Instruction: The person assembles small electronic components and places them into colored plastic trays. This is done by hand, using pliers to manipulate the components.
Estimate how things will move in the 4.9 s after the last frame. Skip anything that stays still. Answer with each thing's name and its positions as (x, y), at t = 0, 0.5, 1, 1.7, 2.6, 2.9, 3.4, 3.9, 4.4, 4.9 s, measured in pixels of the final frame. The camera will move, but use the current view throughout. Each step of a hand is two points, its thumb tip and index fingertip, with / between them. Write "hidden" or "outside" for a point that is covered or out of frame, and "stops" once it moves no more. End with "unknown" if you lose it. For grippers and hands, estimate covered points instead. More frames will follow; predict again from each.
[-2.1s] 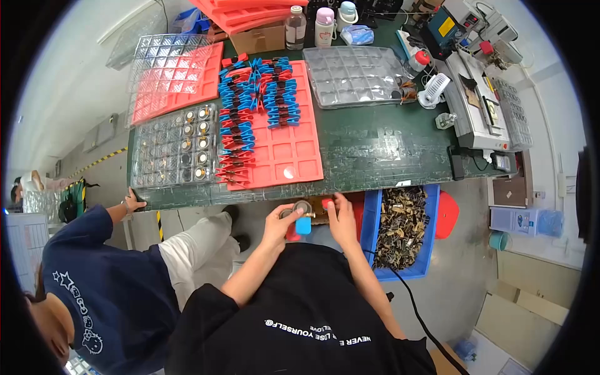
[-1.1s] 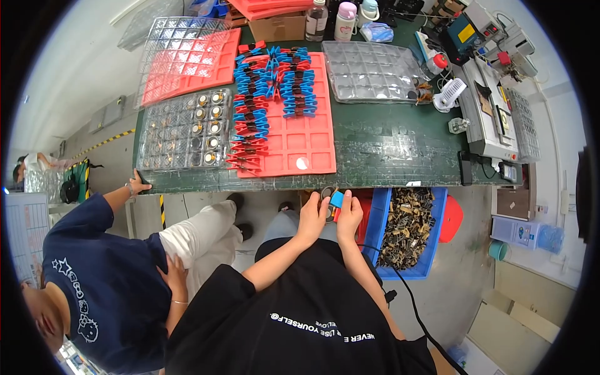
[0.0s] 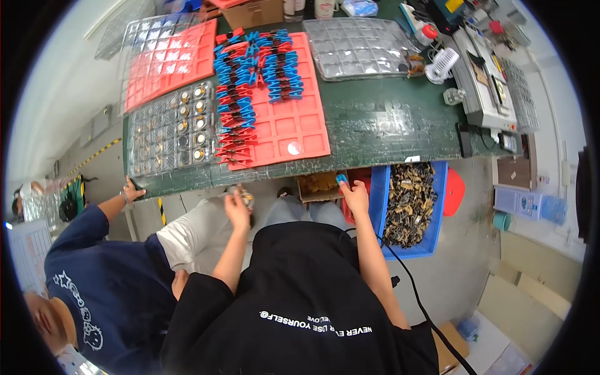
pair of round components: (242, 195) (195, 168) (192, 155) (204, 177) stops
pair of round components: hidden hidden hidden hidden (298, 201) (310, 209) (308, 206) (302, 183) (315, 179) (313, 182)
red clip pair: hidden hidden hidden hidden (314, 184) (316, 191) (342, 185) hidden hidden hidden
red clip pair: hidden hidden hidden hidden (307, 219) (313, 227) (310, 227) (315, 196) (328, 192) (329, 191)
left hand: (236, 190)/(239, 197) (180, 165)/(185, 170) (185, 154)/(190, 152) (229, 162)/(232, 150) (316, 207)/(305, 194) (325, 214)/(312, 199) (324, 211)/(320, 205) (309, 179)/(306, 175) (318, 177)/(314, 183) (318, 178)/(308, 189)
right hand: (343, 182)/(357, 182) (358, 232)/(361, 229) (350, 242)/(353, 239) (330, 210)/(333, 203) (305, 185)/(313, 173) (319, 181)/(322, 175) (344, 168)/(349, 178) (328, 184)/(316, 187) (340, 172)/(330, 184) (341, 169)/(334, 177)

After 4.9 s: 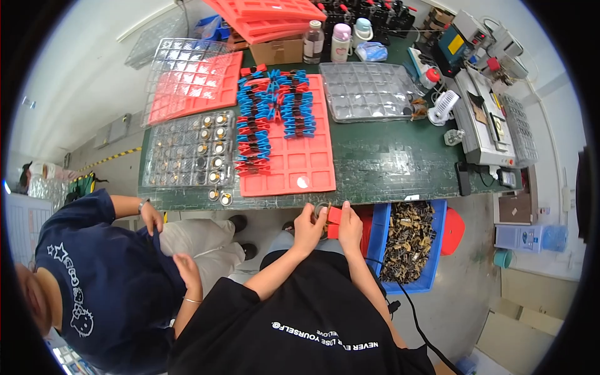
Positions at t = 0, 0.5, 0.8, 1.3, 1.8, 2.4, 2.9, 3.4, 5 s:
pair of round components: (321, 211) (259, 217) (226, 203) (224, 202) (222, 198) (222, 198) (222, 198) (222, 198) hidden
pair of round components: hidden hidden hidden hidden (264, 183) (309, 205) (316, 218) (322, 223) (231, 196)
red clip pair: hidden hidden hidden hidden (254, 174) (314, 193) (325, 205) (351, 216) hidden
red clip: hidden hidden hidden hidden (267, 196) (304, 211) (311, 224) hidden hidden
left hand: (326, 209)/(316, 218) (254, 204)/(256, 212) (219, 198)/(223, 205) (230, 202)/(222, 203) (255, 196)/(255, 189) (321, 213)/(316, 200) (328, 227)/(322, 219) (328, 226)/(326, 222) (238, 195)/(226, 195)
right hand: (347, 203)/(340, 211) (349, 211)/(353, 215) (336, 219)/(340, 213) (259, 169)/(256, 161) (262, 187)/(266, 181) (315, 206)/(318, 187) (332, 197)/(338, 195) (356, 201)/(359, 210) (284, 180)/(284, 168)

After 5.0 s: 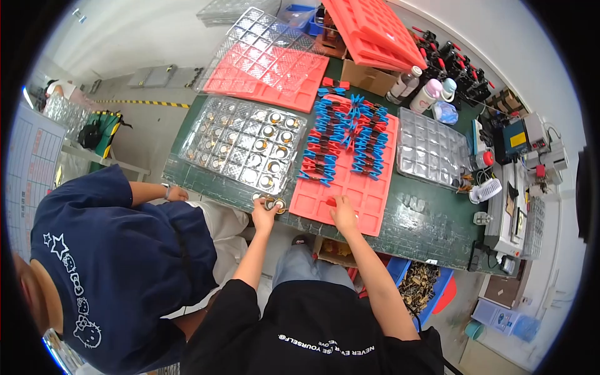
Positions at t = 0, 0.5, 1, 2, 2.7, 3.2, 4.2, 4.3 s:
red clip: (332, 202) (352, 258) hidden hidden hidden hidden hidden hidden
pair of round components: hidden hidden hidden (359, 274) (368, 256) (375, 261) (301, 206) (299, 205)
blue and red clip pair: hidden hidden (326, 183) (387, 268) hidden hidden hidden hidden
blue and red clip pair: hidden hidden hidden (345, 287) (370, 271) (373, 273) hidden hidden
left hand: (277, 205)/(264, 200) (301, 194)/(302, 181) (316, 184)/(319, 176) (362, 280)/(361, 272) (372, 257)/(368, 254) (379, 261)/(366, 263) (300, 207)/(297, 213) (300, 206)/(296, 211)
right hand: (331, 208)/(335, 196) (353, 262)/(363, 254) (354, 277)/(361, 269) (395, 255)/(392, 263) (382, 264)/(379, 262) (393, 263)/(374, 267) (375, 222)/(378, 216) (376, 212)/(379, 204)

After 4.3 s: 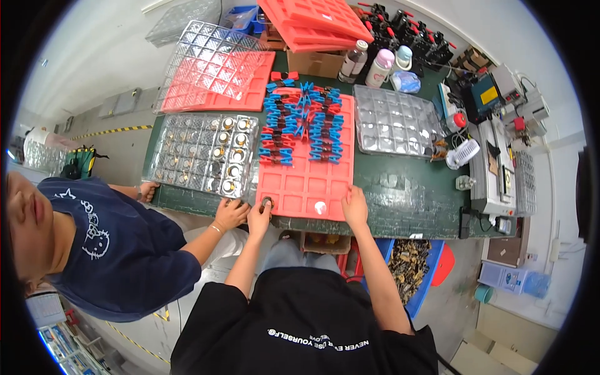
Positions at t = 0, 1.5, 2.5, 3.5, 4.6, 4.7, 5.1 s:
pair of round components: hidden (351, 247) (334, 236) (327, 224) (295, 231) (293, 226) (294, 203)
blue clip pair: hidden (345, 230) (348, 256) hidden hidden hidden hidden
blue clip pair: hidden (341, 259) (330, 247) (340, 225) (353, 236) (347, 244) hidden
left hand: (268, 204)/(266, 210) (349, 244)/(347, 235) (331, 233)/(330, 229) (325, 215)/(323, 214) (289, 215)/(286, 223) (288, 211)/(284, 218) (298, 196)/(289, 198)
right hand: (344, 197)/(347, 189) (350, 227)/(355, 228) (356, 240)/(356, 235) (347, 212)/(341, 209) (351, 238)/(361, 234) (352, 241)/(364, 233) (349, 252)/(356, 243)

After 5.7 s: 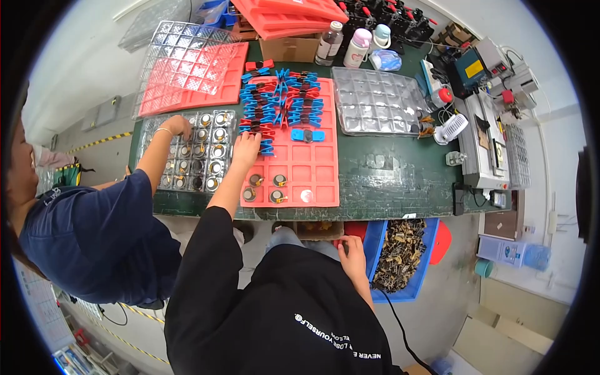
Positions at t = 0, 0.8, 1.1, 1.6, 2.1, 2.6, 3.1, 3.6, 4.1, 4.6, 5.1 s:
pair of round components: hidden (333, 244) (331, 252) (334, 259) (320, 234) (336, 230) (339, 233) (288, 197) (284, 189) hidden hidden
blue clips: hidden (339, 228) (339, 245) (342, 249) (345, 233) hidden hidden hidden hidden hidden hidden
blue and red clip pair: hidden (328, 261) (325, 267) (327, 277) (324, 252) (345, 243) (346, 244) (335, 239) hidden hidden hidden
pair of round components: (307, 136) (307, 136) (307, 136) (307, 136) (307, 136) (307, 136) (307, 136) (307, 136) (307, 136) (309, 135) (331, 160)
left hand: (255, 147)/(258, 139) (342, 252)/(335, 226) (341, 262)/(333, 240) (343, 269)/(336, 250) (330, 235)/(328, 230) (339, 230)/(334, 234) (343, 235)/(332, 237) (293, 198)/(286, 194) (289, 167)/(288, 161) (306, 141)/(309, 135) (307, 132)/(306, 131)
right hand: (341, 245)/(344, 239) (337, 218)/(343, 217) (340, 229)/(348, 234) (343, 235)/(349, 242) (354, 237)/(350, 234) (366, 229)/(348, 234) (361, 226)/(348, 232) (347, 228)/(348, 226) (354, 253)/(353, 252) (349, 271)/(348, 269) (347, 267)/(347, 266)

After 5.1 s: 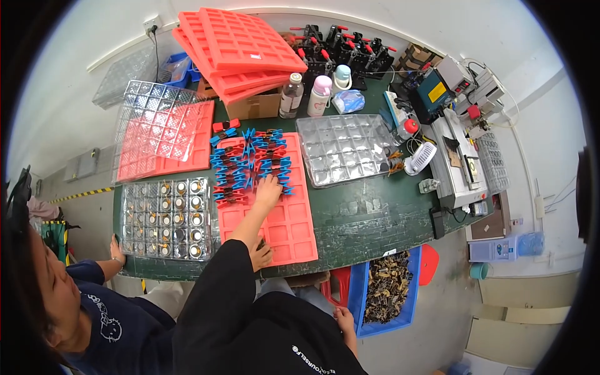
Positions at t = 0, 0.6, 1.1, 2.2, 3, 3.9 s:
pair of round components: (304, 221) (346, 263) (330, 293) (311, 300) (331, 295) (317, 288)
blue clip pair: (286, 190) (354, 252) (339, 287) (343, 295) hidden hidden
blue clip pair: hidden (336, 272) (327, 308) (308, 318) (342, 290) (327, 296)
left hand: (279, 189)/(278, 189) (342, 263)/(337, 251) (335, 294)/(329, 278) (316, 301)/(312, 288) (339, 286)/(330, 287) (320, 274)/(314, 277)
right hand: (337, 309)/(336, 308) (363, 244)/(367, 234) (339, 263)/(341, 266) (347, 270)/(343, 281) (342, 276)/(327, 275) (341, 266)/(332, 276)

